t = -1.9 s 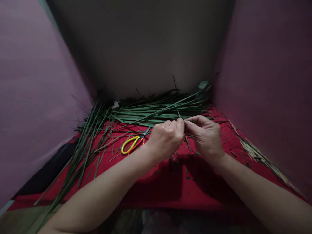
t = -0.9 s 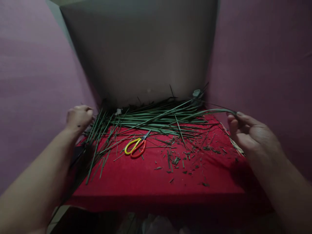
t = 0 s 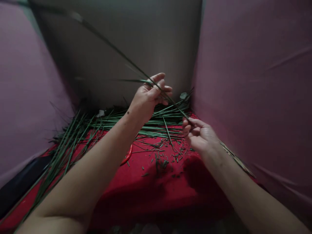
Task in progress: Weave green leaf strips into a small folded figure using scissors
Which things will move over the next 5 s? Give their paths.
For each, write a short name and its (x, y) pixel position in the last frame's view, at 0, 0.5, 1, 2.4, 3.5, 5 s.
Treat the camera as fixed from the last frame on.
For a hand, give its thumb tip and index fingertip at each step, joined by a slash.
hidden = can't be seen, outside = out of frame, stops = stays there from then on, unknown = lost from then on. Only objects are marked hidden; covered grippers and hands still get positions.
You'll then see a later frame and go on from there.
split green palm leaf: (166, 96) (155, 114) (155, 130) (162, 132) (162, 134) (162, 135)
left hand: (162, 82)/(165, 75) (155, 94)/(158, 97) (148, 121)/(148, 121) (162, 134)/(162, 135) (161, 135)/(162, 138) (159, 133)/(159, 135)
right hand: (189, 121)/(191, 119) (158, 135)/(157, 132) (161, 133)/(160, 136) (162, 140)/(162, 138) (163, 141)/(164, 140) (164, 142)/(165, 139)

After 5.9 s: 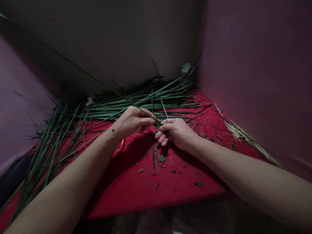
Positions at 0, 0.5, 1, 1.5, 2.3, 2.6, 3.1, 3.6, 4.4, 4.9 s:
left hand: (156, 121)/(156, 121) (158, 125)/(156, 126) (157, 125)/(157, 125) (152, 121)/(152, 121) (157, 124)/(157, 123) (158, 121)/(156, 123) (157, 121)/(153, 125) (154, 117)/(154, 119) (156, 124)/(153, 126) (153, 123)/(152, 127)

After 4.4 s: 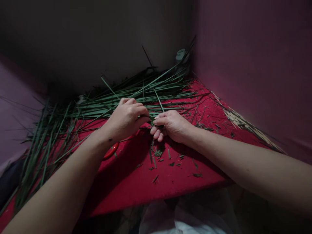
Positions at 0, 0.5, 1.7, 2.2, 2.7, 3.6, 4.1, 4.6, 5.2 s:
left hand: (150, 118)/(147, 119) (147, 116)/(147, 121) (140, 115)/(140, 119) (147, 126)/(144, 129) (150, 127)/(146, 131) (147, 119)/(147, 122) (115, 126)/(113, 127) (135, 129)/(136, 132) (129, 130)/(130, 134)
right hand: (154, 124)/(154, 124) (155, 124)/(155, 125) (157, 123)/(156, 123) (155, 127)/(155, 129) (156, 128)/(155, 130) (157, 123)/(158, 123) (156, 122)/(158, 123) (155, 122)/(156, 118) (154, 122)/(155, 117)

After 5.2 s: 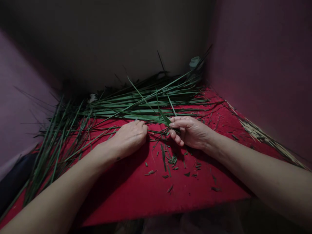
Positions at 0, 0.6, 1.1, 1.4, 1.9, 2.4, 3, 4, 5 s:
split green palm leaf: (166, 120) (166, 122) (163, 125) (163, 124) (163, 125) (162, 127) (163, 127) (163, 124) (156, 139)
left hand: (142, 133)/(142, 136) (154, 134)/(156, 135) (157, 133)/(159, 139) (158, 134)/(164, 135) (158, 136)/(164, 136) (157, 139)/(165, 140) (160, 139)/(168, 141) (155, 133)/(159, 133) (145, 122)/(145, 126)
right hand: (171, 127)/(171, 122) (171, 130)/(172, 124) (165, 129)/(168, 130) (167, 129)/(170, 128) (167, 131)/(169, 129) (165, 132)/(168, 129) (166, 134)/(169, 130) (168, 131)/(169, 130) (156, 132)/(158, 130)

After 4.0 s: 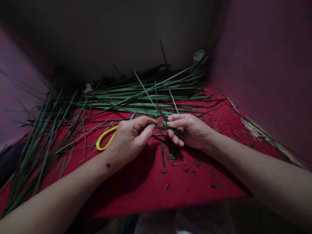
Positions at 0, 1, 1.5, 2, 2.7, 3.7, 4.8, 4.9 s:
split green palm leaf: (164, 118) (155, 133) (150, 130) (152, 131) (155, 120) (155, 117) stops
left hand: (155, 127)/(159, 127) (145, 114)/(145, 118) (149, 117)/(149, 123) (155, 126)/(161, 127) (153, 120)/(159, 117) (151, 126)/(159, 118) (151, 130)/(162, 128) (152, 131)/(160, 127)
right hand: (168, 125)/(170, 124) (156, 125)/(158, 124) (150, 122)/(155, 127) (154, 122)/(158, 126) (158, 122)/(158, 119) (157, 121)/(157, 120) (162, 123)/(160, 127) (162, 123)/(160, 126)

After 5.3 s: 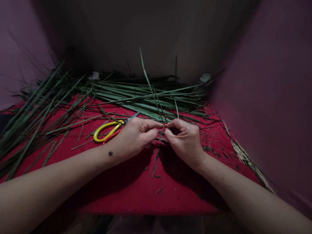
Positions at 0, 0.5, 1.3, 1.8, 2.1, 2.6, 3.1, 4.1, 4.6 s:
split green palm leaf: (163, 121) (163, 121) (160, 125) (161, 127) (168, 122) (178, 113) (171, 117) (169, 121) (171, 126)
left hand: (157, 132)/(165, 130) (155, 128)/(161, 125) (153, 129)/(157, 131) (131, 105)/(132, 106) (93, 77)/(99, 79) (152, 145)/(153, 150) (165, 110)/(164, 111) (171, 114)/(163, 117) (158, 108)/(155, 111)
right hand: (169, 129)/(166, 133) (168, 128)/(166, 130) (167, 132)/(161, 132) (167, 132)/(163, 132) (173, 124)/(170, 124) (178, 115)/(179, 113) (172, 119)/(173, 119) (175, 111)/(174, 114) (180, 108)/(180, 113)

